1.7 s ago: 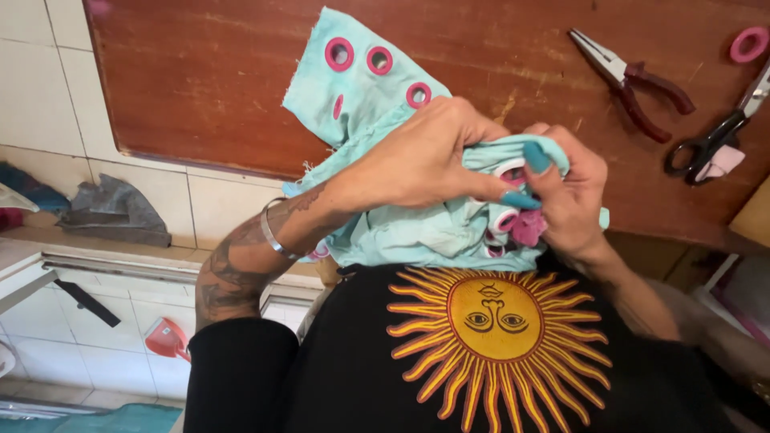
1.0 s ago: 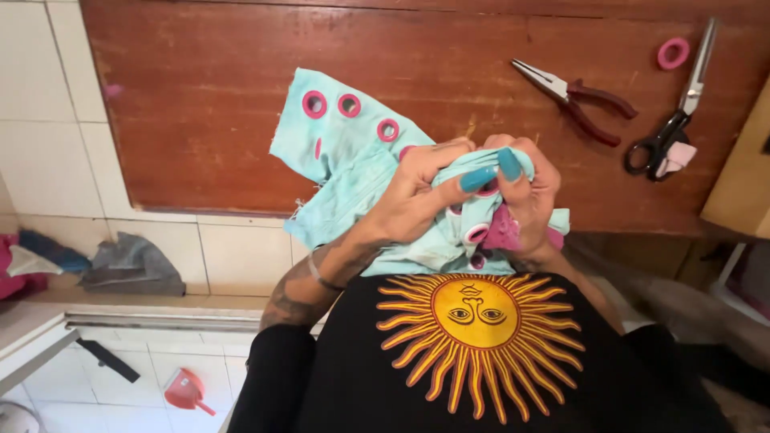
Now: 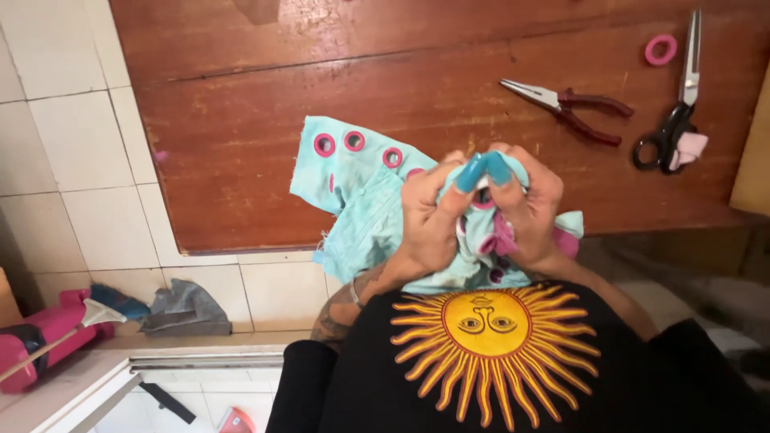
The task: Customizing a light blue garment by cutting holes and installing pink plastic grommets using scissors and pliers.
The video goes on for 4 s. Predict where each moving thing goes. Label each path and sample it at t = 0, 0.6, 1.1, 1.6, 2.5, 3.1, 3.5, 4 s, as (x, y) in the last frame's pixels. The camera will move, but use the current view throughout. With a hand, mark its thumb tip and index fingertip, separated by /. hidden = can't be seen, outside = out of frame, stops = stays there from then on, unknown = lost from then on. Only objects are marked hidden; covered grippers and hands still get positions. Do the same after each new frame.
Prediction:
light blue garment with pink grommets: (391, 210) (399, 207) (428, 206) (427, 216) (429, 235) (376, 203) (382, 206) (439, 199)
left hand: (469, 177)/(475, 201) (480, 162)/(479, 192) (437, 96)/(434, 102) (471, 163)/(479, 164) (481, 194)/(473, 200) (481, 156)/(478, 187) (471, 161)/(474, 184) (486, 210)/(451, 211)
right hand: (490, 164)/(491, 193) (504, 155)/(502, 175) (494, 170)/(483, 178) (486, 176)/(480, 182) (489, 175)/(486, 185) (482, 174)/(488, 192) (488, 161)/(487, 191) (478, 167)/(488, 197)

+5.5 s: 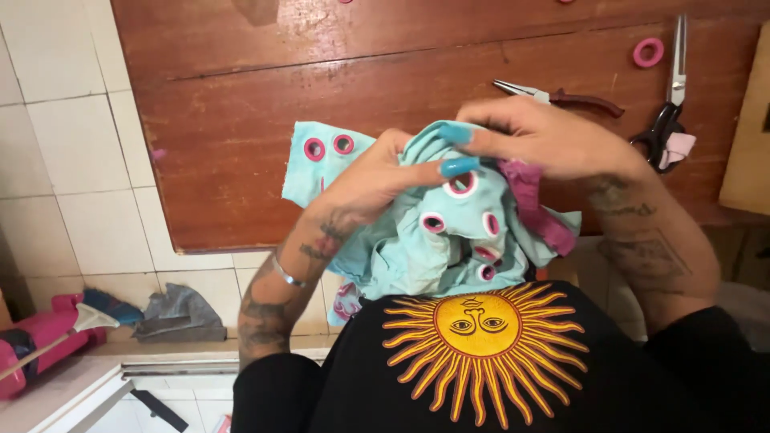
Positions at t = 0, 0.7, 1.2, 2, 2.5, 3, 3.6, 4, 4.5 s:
light blue garment with pink grommets: (427, 207) (418, 218) (414, 230) (424, 253) (423, 199) (428, 200) (426, 218) (433, 203) (432, 205)
red-handled needle-nose pliers: (552, 99) (563, 120) (691, 103) (492, 129) (506, 107) (514, 115) (580, 92) (561, 95) (561, 95)
left hand: (459, 168)/(453, 173) (437, 189)/(434, 190) (462, 201)/(467, 206) (484, 218)/(464, 154) (447, 224)/(415, 149) (467, 208)/(468, 180) (448, 185)/(460, 156) (463, 212)/(464, 181) (465, 203)/(464, 200)
right hand: (456, 133)/(468, 146) (567, 143)/(597, 146) (651, 141)/(643, 130) (505, 188)/(499, 170) (506, 151)/(534, 159) (506, 160)/(522, 171) (570, 109)/(607, 106) (504, 227)/(510, 133) (490, 198)/(484, 192)

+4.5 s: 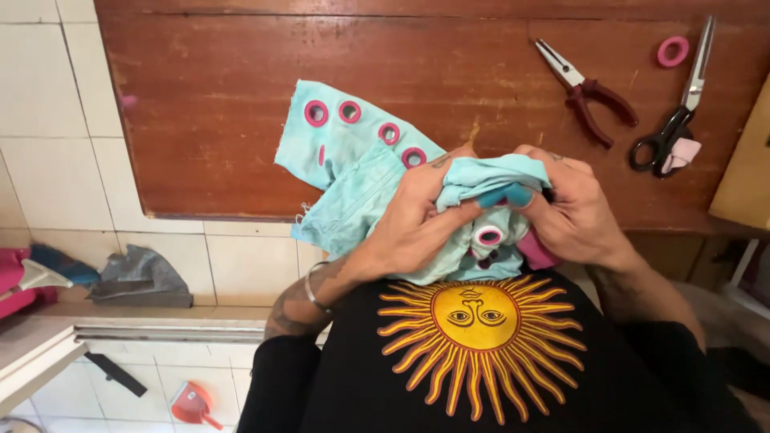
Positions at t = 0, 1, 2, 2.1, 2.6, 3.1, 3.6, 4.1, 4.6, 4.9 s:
light blue garment with pink grommets: (448, 196) (396, 193) (462, 189) (457, 181) (448, 204) (439, 219) (422, 187) (426, 187) stops
red-handled needle-nose pliers: (581, 88) (581, 88) (581, 88) (581, 88) (581, 88) (580, 104) (691, 136) (653, 137) (553, 186) (552, 194)
left hand: (488, 198)/(487, 195) (502, 186)/(496, 186) (517, 202)/(510, 208) (503, 181)/(501, 189) (464, 154)/(475, 153) (468, 175)/(478, 154) (460, 182)/(470, 165) (464, 181)/(481, 157) (470, 180)/(481, 163) (465, 181)/(477, 162)
right hand: (511, 194)/(501, 186) (505, 160)/(491, 168) (511, 160)/(516, 182) (513, 159)/(514, 181) (586, 116)/(635, 71) (583, 125)/(605, 136) (657, 172)/(609, 100) (628, 151)/(633, 136) (575, 207)/(580, 187) (569, 211)/(587, 199)

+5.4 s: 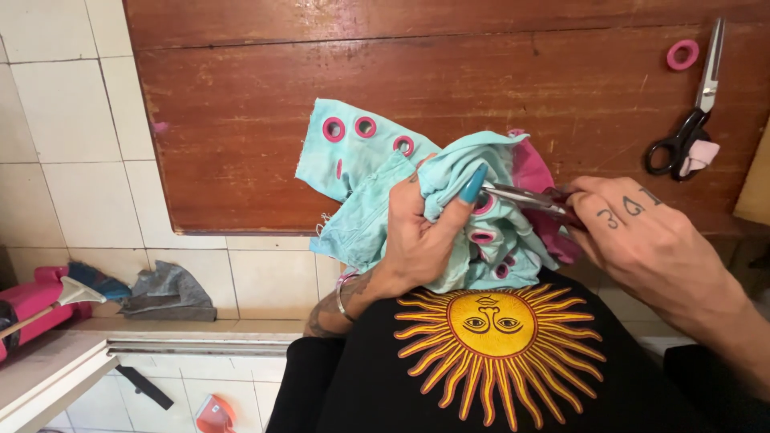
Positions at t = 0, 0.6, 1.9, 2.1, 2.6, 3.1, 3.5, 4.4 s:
light blue garment with pink grommets: (438, 198) (438, 203) (447, 198) (447, 197) (445, 196) (447, 195) (450, 212) (453, 223)
red-handled needle-nose pliers: (556, 206) (561, 209) (586, 213) (584, 214) (556, 219) (625, 197) (591, 214) (595, 231)
left hand: (474, 186)/(485, 157) (479, 197)/(491, 179) (479, 199)/(496, 178) (484, 192)/(500, 174) (493, 197)/(492, 192) (489, 197)/(471, 206) (497, 223)/(485, 229) (499, 242)/(495, 234)
right hand: (569, 220)/(578, 202) (570, 228)/(580, 202) (629, 206)/(616, 215) (590, 222)/(605, 216) (554, 226)/(562, 220) (627, 200)/(635, 190) (621, 204)/(639, 211) (593, 237)/(635, 235)

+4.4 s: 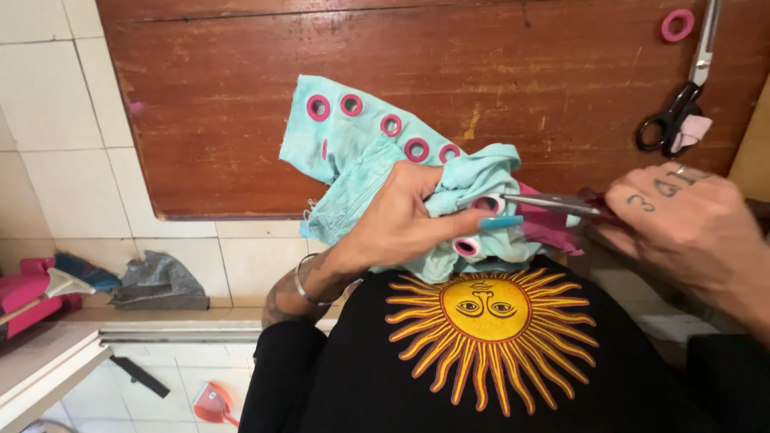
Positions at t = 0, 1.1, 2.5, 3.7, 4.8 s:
light blue garment with pink grommets: (443, 202) (445, 208) (421, 157) (427, 180) (419, 186)
red-handled needle-nose pliers: (587, 207) (592, 195) (573, 182) (555, 196) (536, 195)
left hand: (489, 220)/(486, 213) (477, 157)/(471, 165) (467, 135)/(470, 130) (482, 182)/(476, 158) (469, 198)/(468, 175)
right hand: (585, 215)/(627, 213) (600, 191)/(632, 195) (571, 190)/(600, 177) (550, 211)/(579, 199) (529, 214)/(544, 186)

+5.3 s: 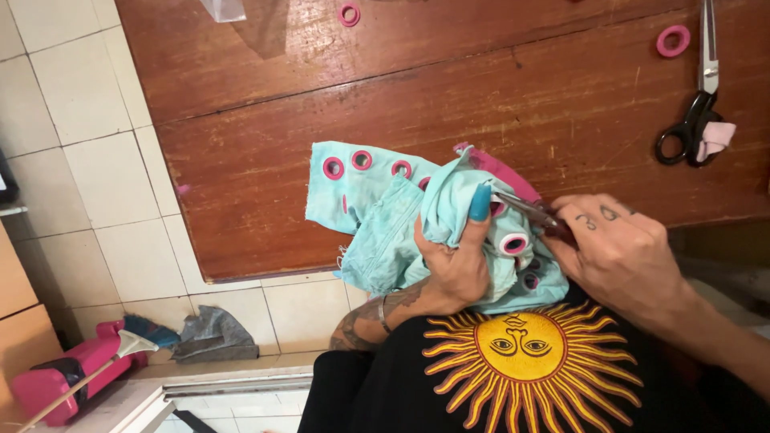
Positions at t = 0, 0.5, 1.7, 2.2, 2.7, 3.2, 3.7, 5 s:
red-handled needle-nose pliers: (547, 219) (546, 218) (567, 214) (568, 216) (568, 232) (566, 240) (562, 242) (548, 245)
left hand: (484, 221)/(438, 198) (486, 202)/(482, 191) (500, 204)/(485, 178) (498, 203)/(491, 180) (504, 202)/(492, 178) (501, 203)/(491, 195) (496, 206)/(497, 200) (477, 195)/(480, 176)
right hand: (538, 236)/(555, 216) (540, 224)/(570, 228) (563, 222)/(580, 214) (574, 227)/(584, 210) (565, 249)/(571, 220) (566, 261)/(573, 241) (558, 259)/(570, 246) (551, 262)/(557, 233)

